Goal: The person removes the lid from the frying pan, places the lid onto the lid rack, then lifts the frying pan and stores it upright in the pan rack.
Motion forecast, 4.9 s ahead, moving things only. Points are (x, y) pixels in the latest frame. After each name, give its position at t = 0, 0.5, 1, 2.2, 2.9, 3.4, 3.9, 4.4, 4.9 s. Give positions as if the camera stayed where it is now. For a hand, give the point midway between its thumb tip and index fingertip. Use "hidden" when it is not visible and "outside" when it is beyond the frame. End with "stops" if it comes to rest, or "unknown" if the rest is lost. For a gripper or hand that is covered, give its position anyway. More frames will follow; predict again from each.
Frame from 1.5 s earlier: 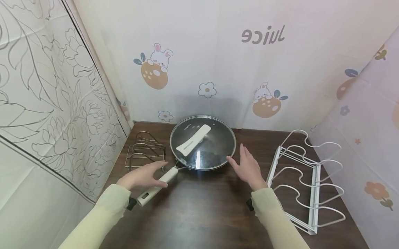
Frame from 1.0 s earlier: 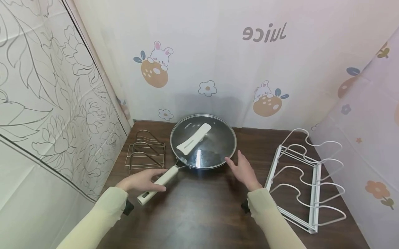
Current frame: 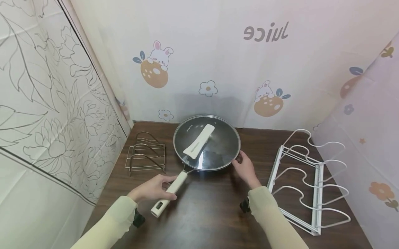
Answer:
left hand: (184, 188) (204, 194) (214, 196) (217, 194) stops
right hand: (243, 154) (250, 151) (251, 146) (247, 139) (218, 135) stops

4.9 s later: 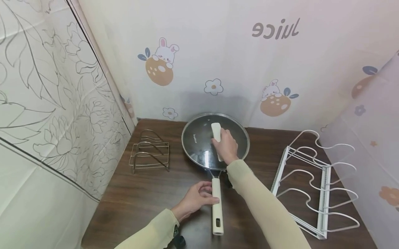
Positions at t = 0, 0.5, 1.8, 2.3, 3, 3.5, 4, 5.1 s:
glass lid with cream handle: (216, 140) (214, 138) (211, 129) (207, 125) (202, 121) (199, 121) (196, 122) (187, 118)
left hand: (222, 193) (222, 194) (201, 173) (180, 149) (158, 127) (155, 132) (153, 135) (156, 140)
right hand: (221, 136) (223, 133) (230, 123) (228, 120) (225, 118) (223, 118) (220, 119) (211, 117)

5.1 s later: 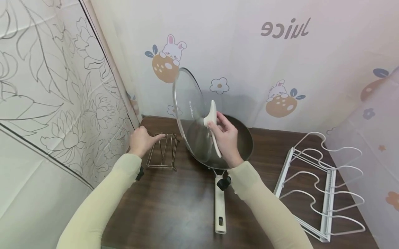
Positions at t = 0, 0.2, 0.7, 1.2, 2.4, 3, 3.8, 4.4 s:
glass lid with cream handle: (193, 116) (191, 113) (178, 109) (169, 112) (164, 128) (162, 126) (160, 125) (164, 125)
left hand: (161, 137) (160, 136) (156, 134) (154, 136) (154, 135) (153, 132) (152, 128) (153, 114)
right hand: (218, 116) (215, 114) (200, 115) (188, 117) (182, 134) (179, 134) (180, 131) (198, 122)

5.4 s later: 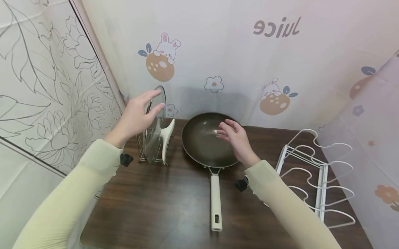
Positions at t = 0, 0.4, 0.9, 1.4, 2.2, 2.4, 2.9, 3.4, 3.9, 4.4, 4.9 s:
large white wire pan rack: (309, 181) (309, 181) (309, 181) (309, 181) (309, 181) (309, 181) (307, 181) (303, 175) (297, 165) (294, 156) (294, 150)
left hand: (168, 97) (192, 118) (206, 144) (214, 164) (223, 184) stops
right hand: (229, 121) (257, 122) (287, 128) (312, 148) (340, 192) (340, 198) (337, 200) (322, 186) (307, 170) (293, 156) (287, 142)

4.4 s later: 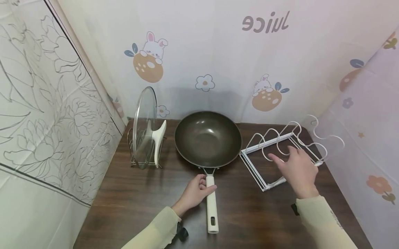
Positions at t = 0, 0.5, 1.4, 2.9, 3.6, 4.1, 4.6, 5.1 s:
large white wire pan rack: (287, 153) (288, 146) (283, 138) stops
left hand: (217, 182) (217, 182) (218, 182) (222, 182) (231, 181) (236, 179) stops
right hand: (287, 153) (280, 139) (274, 126) (282, 132) (270, 163) (255, 186) (244, 198) (244, 199)

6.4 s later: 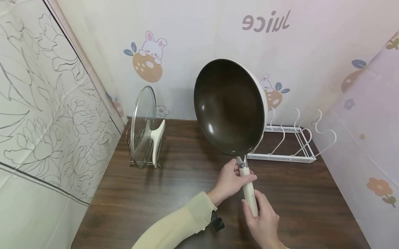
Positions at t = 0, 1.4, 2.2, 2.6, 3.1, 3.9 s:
frying pan with cream handle: (231, 108) (289, 90) (282, 104) (276, 109) (269, 117) (264, 122)
left hand: (259, 174) (294, 169) (289, 174) (284, 175) (279, 178) (277, 176)
right hand: (254, 198) (277, 189) (274, 190) (269, 190) (267, 192) (266, 192)

